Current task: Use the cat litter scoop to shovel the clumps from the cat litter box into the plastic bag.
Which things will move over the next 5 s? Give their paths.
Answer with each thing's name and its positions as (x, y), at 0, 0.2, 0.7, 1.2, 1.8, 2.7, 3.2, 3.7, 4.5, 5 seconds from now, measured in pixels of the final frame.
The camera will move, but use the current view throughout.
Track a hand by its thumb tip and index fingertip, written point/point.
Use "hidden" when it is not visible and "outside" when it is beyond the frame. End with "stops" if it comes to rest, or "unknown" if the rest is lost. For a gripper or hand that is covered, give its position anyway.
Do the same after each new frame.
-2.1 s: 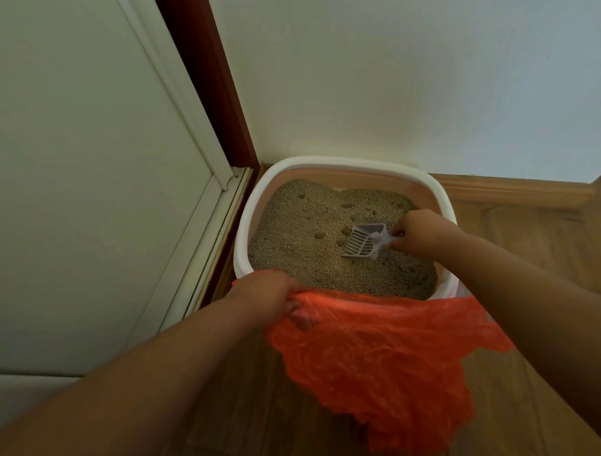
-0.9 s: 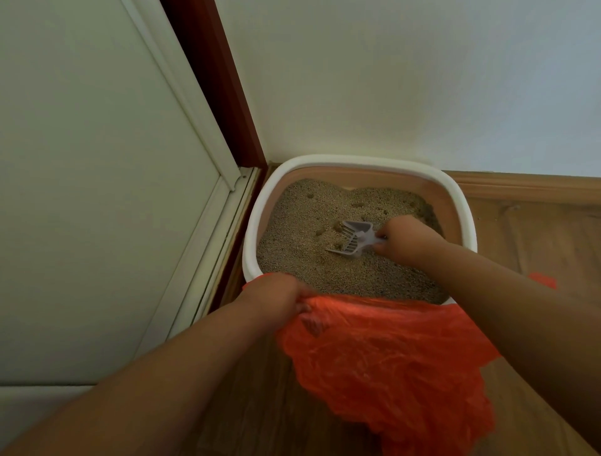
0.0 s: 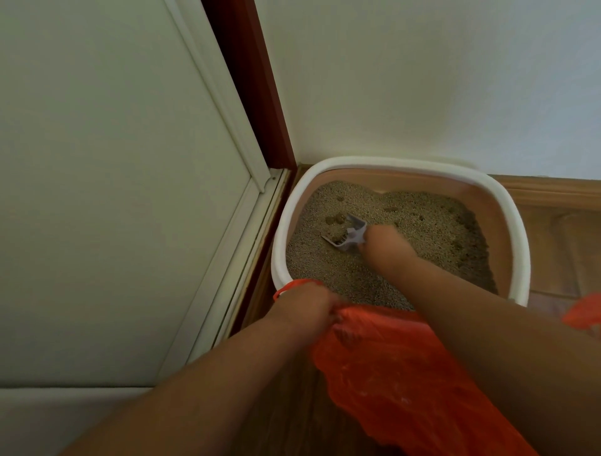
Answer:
gray plastic litter scoop: (352, 236) (345, 232) (369, 226) (413, 230) (430, 239) (445, 274) (457, 332) (459, 364) (449, 353) (440, 228)
red plastic bag: (408, 381) (400, 378) (427, 383) (434, 385) (434, 388) (445, 391) (454, 407) (464, 423) (457, 414) (442, 389)
left hand: (340, 312)/(352, 300) (337, 315)/(353, 304) (335, 312)/(351, 302) (338, 316)/(346, 307) (333, 331)/(326, 312) (354, 298)/(366, 264) (357, 305)/(373, 266) (369, 354)/(399, 288) (365, 368)/(386, 287) (357, 347)/(354, 279)
right hand: (369, 243)/(372, 250) (361, 242)/(362, 245) (387, 241)/(385, 237) (440, 249)/(437, 247) (463, 256)/(458, 242) (498, 283)/(473, 264) (511, 328)/(472, 322) (507, 351)/(506, 345) (487, 329)/(476, 325) (481, 258)/(477, 247)

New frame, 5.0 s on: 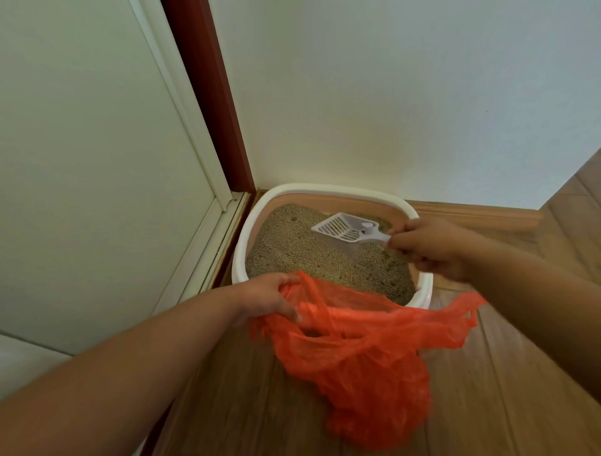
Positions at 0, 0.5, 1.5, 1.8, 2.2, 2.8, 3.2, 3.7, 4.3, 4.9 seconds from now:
gray plastic litter scoop: (362, 231) (396, 257) (392, 257) (390, 246) (390, 245) (375, 245) (357, 240) (333, 233) (330, 234) (334, 225)
red plastic bag: (368, 354) (365, 354) (361, 355) (363, 352) (365, 353) (365, 352) (360, 349) (341, 343) (331, 340) (341, 343)
left hand: (303, 326)/(302, 278) (296, 323)/(301, 273) (300, 321)/(305, 278) (299, 321)/(305, 279) (301, 322)/(306, 281) (301, 316)/(306, 281) (302, 310)/(309, 284) (302, 311)/(309, 287) stops
right hand: (388, 251)/(387, 244) (402, 266)/(415, 270) (400, 261)/(406, 263) (403, 255)/(405, 257) (403, 261)/(404, 257) (388, 252)/(387, 255) (365, 244)/(367, 245) (340, 239)/(338, 239) (334, 244)/(338, 240) (342, 243)/(346, 232)

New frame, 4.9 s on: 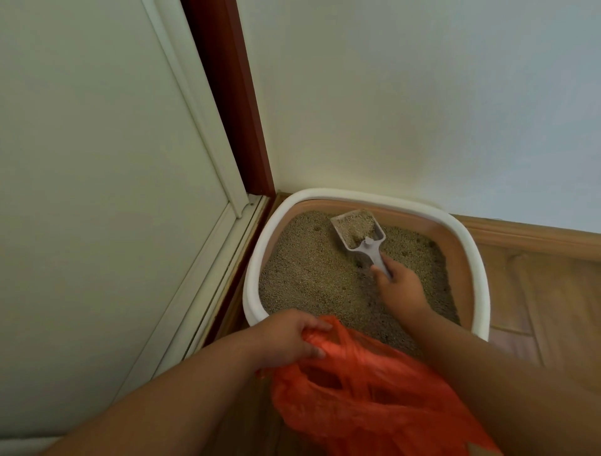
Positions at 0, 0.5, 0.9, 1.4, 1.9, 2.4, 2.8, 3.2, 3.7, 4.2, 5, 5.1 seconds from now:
gray plastic litter scoop: (366, 243) (380, 264) (396, 274) (404, 265) (406, 267) (409, 295) (398, 355) (390, 354) (393, 365) (435, 271) (447, 345) (452, 344)
red plastic bag: (371, 400) (392, 414) (394, 419) (397, 418) (399, 419) (398, 424) (398, 433) (403, 432) (401, 434) (389, 422) (390, 427) (389, 427)
left hand: (324, 353)/(333, 321) (325, 353)/(338, 308) (326, 367)/(344, 306) (319, 362)/(341, 297) (310, 349)/(340, 304) (314, 376)/(340, 291) (316, 373)/(342, 288) (315, 372)/(344, 288) (313, 372)/(341, 292) (313, 359)/(331, 311) (316, 363)/(332, 324) (316, 363)/(333, 325)
right hand: (374, 266)/(380, 252) (402, 290)/(396, 269) (427, 299)/(417, 275) (436, 295)/(425, 274) (436, 294)/(428, 279) (458, 317)/(444, 291) (441, 350)/(417, 336) (431, 336)/(419, 335) (436, 350)/(410, 345) (466, 278)/(468, 278) (455, 329)/(461, 317) (451, 327)/(462, 312)

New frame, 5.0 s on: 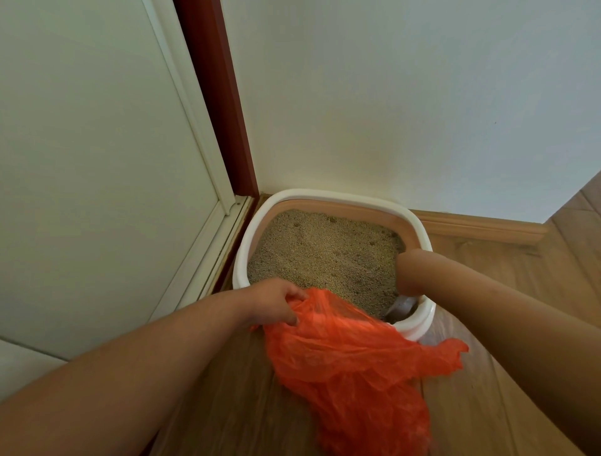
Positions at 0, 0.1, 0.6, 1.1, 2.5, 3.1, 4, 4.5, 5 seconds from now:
gray plastic litter scoop: (402, 307) (406, 306) (387, 284) (375, 271) (347, 245) (336, 238) (313, 234) (294, 227) (296, 221)
red plastic bag: (357, 369) (356, 369) (358, 368) (356, 363) (343, 349) (341, 343) (329, 338) (315, 335) (312, 338)
left hand: (297, 324)/(310, 295) (297, 324)/(310, 296) (299, 320)/(313, 293) (297, 318)/(313, 290) (297, 311)/(310, 286) stops
right hand: (406, 292)/(412, 285) (404, 292)/(413, 282) (402, 288)/(408, 289) (393, 277)/(393, 284) (361, 254)/(360, 256) (343, 246)/(347, 234) (324, 241)/(325, 249) (301, 239)/(300, 237) (302, 238)/(305, 230)

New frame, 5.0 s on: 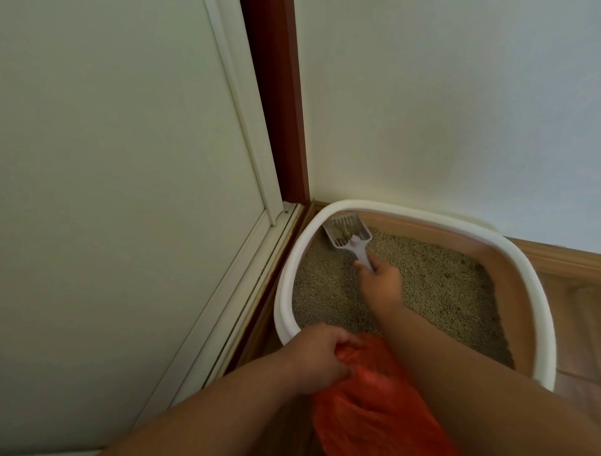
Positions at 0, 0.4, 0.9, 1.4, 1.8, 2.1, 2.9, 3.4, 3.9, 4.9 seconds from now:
gray plastic litter scoop: (354, 241) (355, 255) (352, 247) (354, 249) (406, 263) (435, 271) (485, 366) (472, 412) (464, 426) (486, 314)
red plastic bag: (371, 409) (373, 408) (375, 409) (373, 405) (424, 440) outside outside outside outside outside
left hand: (354, 369)/(365, 338) (348, 370)/(364, 341) (348, 367)/(361, 339) (346, 367)/(364, 341) (367, 377)/(388, 344) (384, 389)/(398, 338) (362, 387)/(393, 323) (366, 387)/(402, 315) (357, 387)/(408, 314) (363, 376)/(392, 330)
right hand: (360, 263)/(364, 252) (365, 276)/(364, 266) (361, 262)/(363, 252) (366, 272)/(368, 259) (428, 290)/(427, 274) (465, 302)/(459, 282) (548, 381)/(529, 353) (522, 408)/(487, 397) (511, 412)/(480, 403) (500, 337)/(488, 322)

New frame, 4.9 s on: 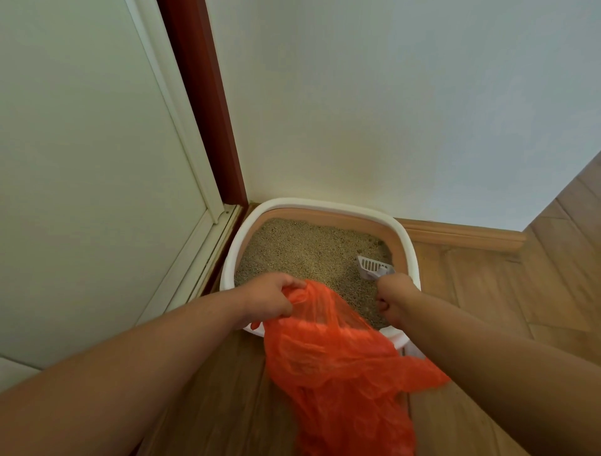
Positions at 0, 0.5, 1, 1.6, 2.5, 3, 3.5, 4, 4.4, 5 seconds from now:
gray plastic litter scoop: (378, 270) (372, 262) (366, 254) (366, 253) hidden hidden (362, 247) (359, 244) (363, 235) (379, 236)
red plastic bag: (343, 369) (338, 366) (334, 351) (321, 340) (327, 347) (333, 347) (329, 341) (325, 346) (341, 370) (349, 384)
left hand: (286, 315)/(308, 283) (287, 315)/(309, 285) (289, 318)/(309, 290) (280, 320)/(302, 293) (286, 322)/(309, 293) (284, 322)/(307, 294) (285, 322)/(307, 294) (276, 327)/(299, 298) (293, 335)/(313, 305) (297, 352)/(312, 326)

